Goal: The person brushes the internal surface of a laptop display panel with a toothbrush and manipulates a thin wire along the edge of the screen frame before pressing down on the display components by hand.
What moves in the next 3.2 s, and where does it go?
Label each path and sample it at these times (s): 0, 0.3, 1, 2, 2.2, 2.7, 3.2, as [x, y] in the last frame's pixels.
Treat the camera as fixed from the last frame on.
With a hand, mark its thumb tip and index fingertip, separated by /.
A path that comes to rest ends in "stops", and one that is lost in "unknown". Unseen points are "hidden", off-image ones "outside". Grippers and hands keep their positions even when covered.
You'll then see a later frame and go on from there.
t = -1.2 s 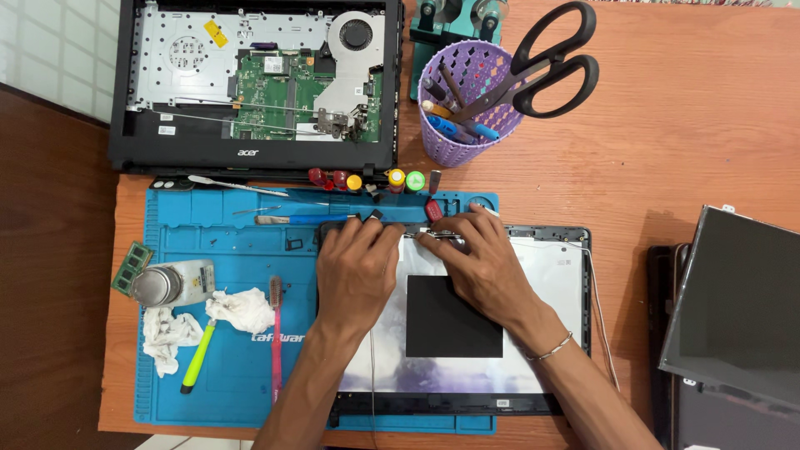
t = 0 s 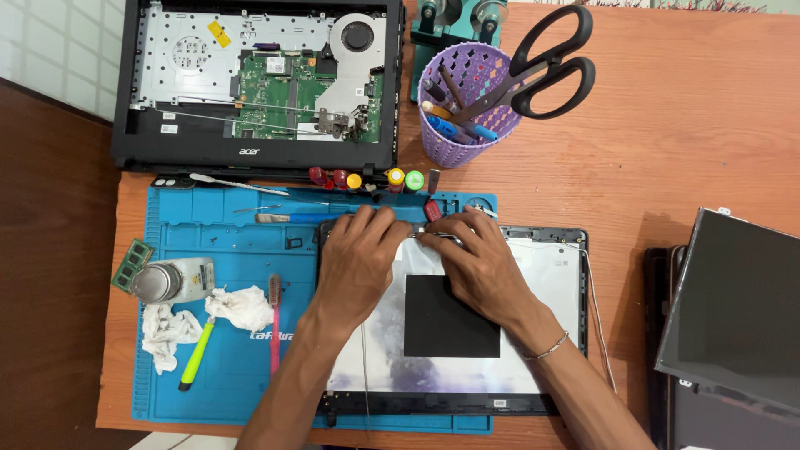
left hand: [388, 243]/[403, 229] [388, 245]/[405, 232] [386, 244]/[386, 240] [384, 251]/[385, 244] [374, 254]/[373, 249] [372, 232]/[371, 226] [372, 231]/[370, 228]

